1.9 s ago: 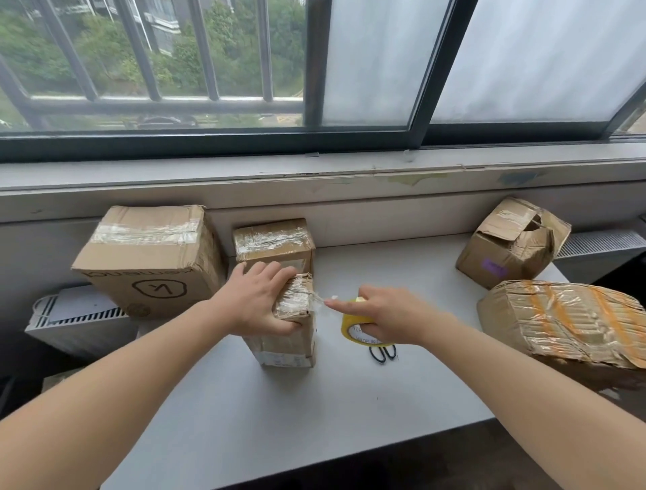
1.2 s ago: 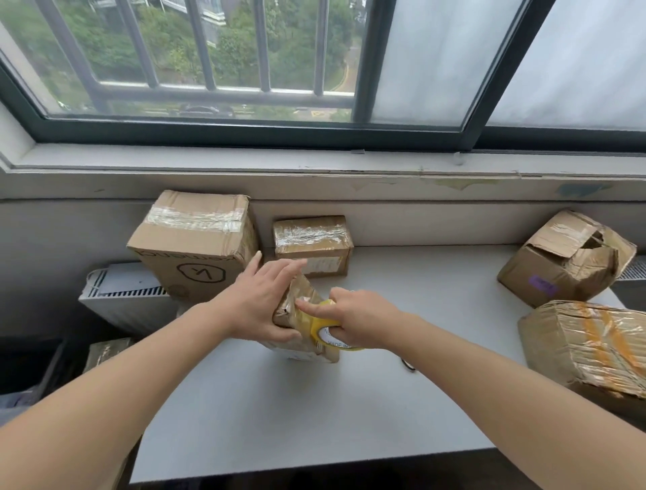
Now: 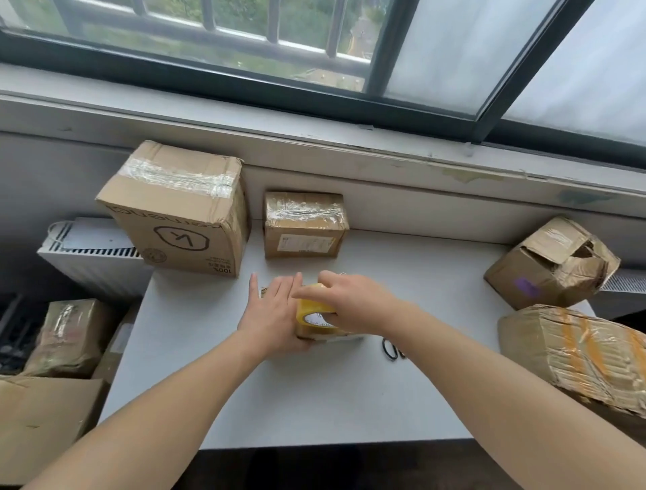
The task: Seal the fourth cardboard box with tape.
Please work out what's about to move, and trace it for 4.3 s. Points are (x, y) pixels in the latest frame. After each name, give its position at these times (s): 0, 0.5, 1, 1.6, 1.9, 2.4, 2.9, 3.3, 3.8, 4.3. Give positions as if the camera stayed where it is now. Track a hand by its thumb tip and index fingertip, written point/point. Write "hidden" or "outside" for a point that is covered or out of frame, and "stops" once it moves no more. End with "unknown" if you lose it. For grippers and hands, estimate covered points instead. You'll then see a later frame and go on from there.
small narrow cardboard box: (328, 333) (320, 310) (283, 306) (286, 306) (289, 307) (288, 306) (292, 307) (291, 310) (278, 310) (271, 302)
yellowish roll of packing tape: (317, 311) (399, 304) (391, 298) (378, 302) (377, 306) (379, 313) (393, 304) (390, 307) (383, 321) (380, 324)
left hand: (320, 339)/(299, 272) (302, 339)/(285, 281) (261, 335)/(246, 277) (261, 333)/(260, 270) (264, 335)/(286, 295) (306, 336)/(320, 294) (334, 329)/(342, 298) (302, 339)/(303, 287) (249, 328)/(253, 269) (304, 338)/(321, 296)
right hand: (323, 308)/(296, 289) (398, 311)/(369, 288) (383, 298)/(356, 276) (371, 302)/(344, 281) (368, 305)/(342, 285) (369, 309)/(346, 286) (387, 307)/(367, 283) (389, 306)/(367, 280) (387, 319)/(371, 284) (382, 329)/(376, 289)

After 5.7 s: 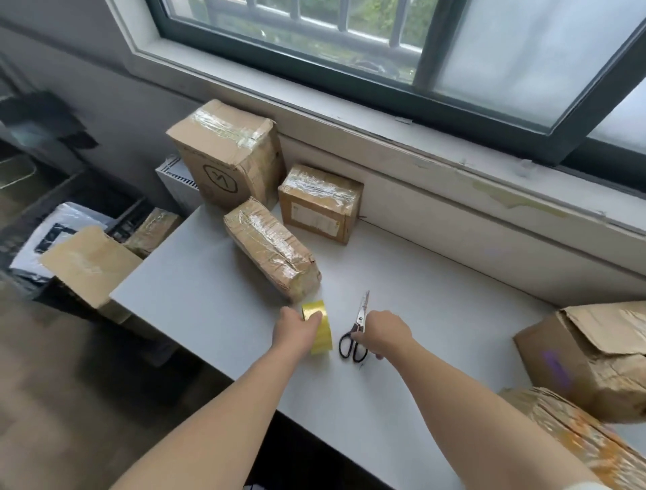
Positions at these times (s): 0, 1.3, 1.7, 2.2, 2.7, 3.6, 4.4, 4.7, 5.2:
yellowish roll of packing tape: (317, 326) (253, 348) (254, 354) (250, 356) (244, 360) (242, 379) (242, 384) (241, 366) (217, 369)
black-handled scissors: (357, 331) (336, 314) (305, 300) (300, 294) (286, 297) (283, 313) (322, 314) stops
left hand: (317, 312)/(302, 319) (250, 322)/(248, 304) (249, 328)/(249, 311) (248, 330)/(252, 323) (244, 334)/(251, 327) (242, 344)/(251, 342) (248, 351)/(260, 349) (247, 337)/(260, 335) (223, 340)/(238, 336)
right hand: (358, 332)/(371, 335) (333, 327)/(352, 328) (302, 309)/(319, 306) (298, 301)/(313, 301) (284, 302)/(298, 301) (276, 322)/(296, 317) (331, 330)/(338, 307) (319, 291)/(320, 291) (253, 284)/(240, 260)

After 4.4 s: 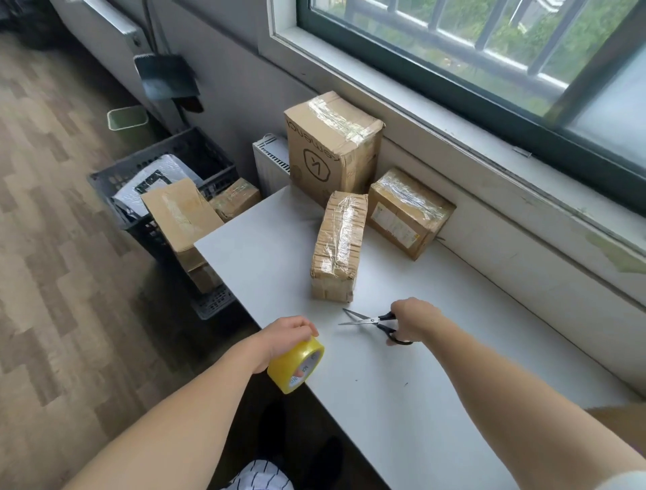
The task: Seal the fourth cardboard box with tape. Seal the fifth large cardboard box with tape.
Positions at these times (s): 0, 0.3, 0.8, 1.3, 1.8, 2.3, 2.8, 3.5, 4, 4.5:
small narrow cardboard box: (339, 245) (339, 245) (338, 239) (310, 230) (311, 220) stops
yellowish roll of packing tape: (296, 364) (300, 347) (280, 342) (279, 332) (366, 283) (509, 337) outside outside outside outside
left hand: (308, 335)/(319, 336) (312, 322)/(323, 323) (292, 317)/(305, 318) (295, 309)/(308, 311) (380, 262)/(388, 261) (547, 319)/(556, 318) outside outside outside outside
right hand: (386, 341)/(397, 321) (385, 299)/(385, 299) (325, 274)/(319, 248) (330, 263)/(302, 248) (420, 237)/(412, 234) (604, 329)/(583, 328) outside outside outside outside

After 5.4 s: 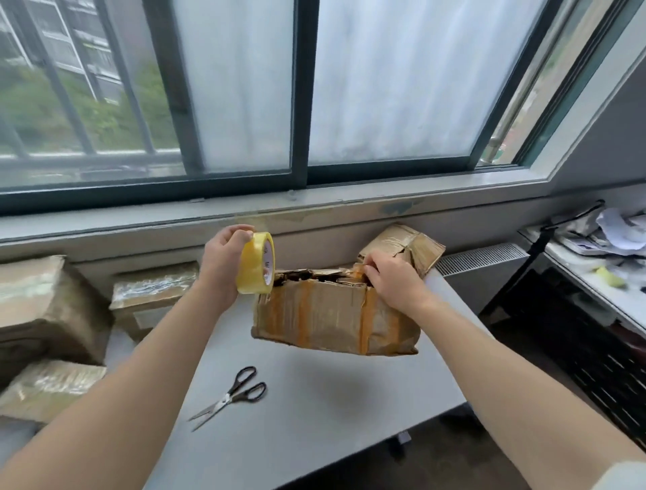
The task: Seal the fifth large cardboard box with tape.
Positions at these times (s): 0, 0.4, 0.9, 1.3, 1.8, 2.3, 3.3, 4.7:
yellowish roll of packing tape: (256, 263) (225, 263) (262, 277) (281, 283) (280, 294) (289, 304) (298, 349) (313, 326)
large crumpled box with orange tape stripes: (335, 313) (311, 300) (304, 300) (308, 300) (310, 299) (311, 297) (304, 297) (304, 297)
left hand: (246, 236)/(256, 232) (212, 238)/(222, 232) (254, 253)/(261, 249) (276, 259)/(281, 257) (273, 272)/(280, 269) (283, 280)/(288, 276) (270, 345)/(276, 346) (279, 331)/(278, 334)
right hand: (365, 266)/(365, 267) (328, 253)/(328, 254) (336, 296)/(333, 299) (329, 333)/(319, 303) (341, 330)/(330, 302) (342, 327)/(328, 302) (290, 367)/(304, 364) (311, 341)/(320, 331)

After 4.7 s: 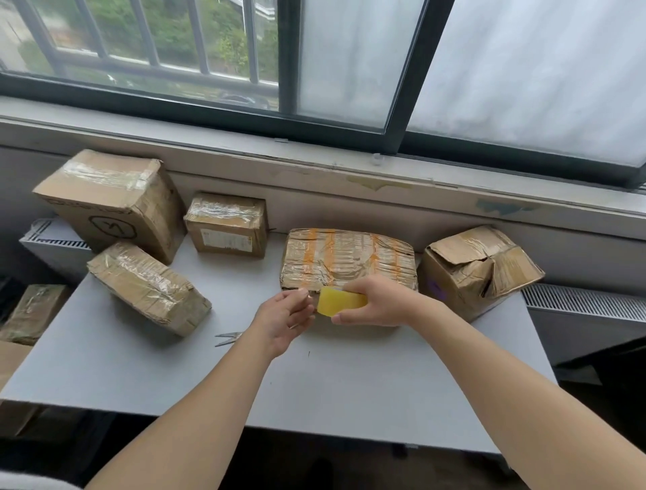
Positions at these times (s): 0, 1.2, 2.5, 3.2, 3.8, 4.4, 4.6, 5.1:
yellowish roll of packing tape: (341, 302) (453, 311) (450, 313) (457, 316) (449, 324) (452, 318) (455, 313) (449, 312)
left hand: (307, 293)/(305, 295) (264, 265)/(266, 268) (274, 274)/(276, 276) (287, 275)/(282, 280) (284, 276)/(282, 282) (280, 279)/(281, 281) (278, 274)/(279, 276) (280, 289)/(280, 294)
right hand: (331, 317)/(346, 310) (418, 295)/(457, 306) (416, 294)/(450, 309) (415, 292)/(447, 299) (409, 301)/(442, 307) (413, 293)/(446, 304) (416, 290)/(451, 296) (414, 291)/(445, 298)

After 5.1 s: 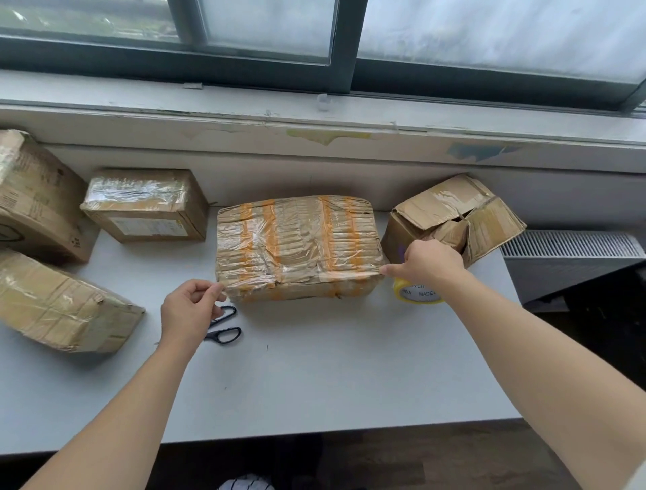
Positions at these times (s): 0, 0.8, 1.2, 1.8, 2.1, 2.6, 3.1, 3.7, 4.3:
yellowish roll of packing tape: (419, 287) (406, 291) (408, 296) (403, 296) (403, 295) (402, 294) (401, 294) (402, 286) (402, 207)
large crumpled box with orange tape stripes: (299, 247) (299, 247) (299, 247) (299, 247) (306, 235) (307, 234) (304, 236) (305, 231) (297, 234)
left hand: (218, 284)/(219, 290) (223, 287)/(224, 292) (228, 266)/(227, 272) (247, 248)/(231, 231) (303, 265)/(311, 233) (302, 265)/(312, 242) (357, 274)/(364, 253) (371, 286)/(394, 262) (355, 234)/(373, 198)
right hand: (379, 266)/(414, 270) (374, 266)/(398, 276) (377, 272)/(399, 284) (377, 269)/(390, 277) (378, 268)/(390, 278) (377, 268)/(392, 283) (378, 269)/(391, 281) (390, 278)/(406, 281) (377, 191)/(407, 195)

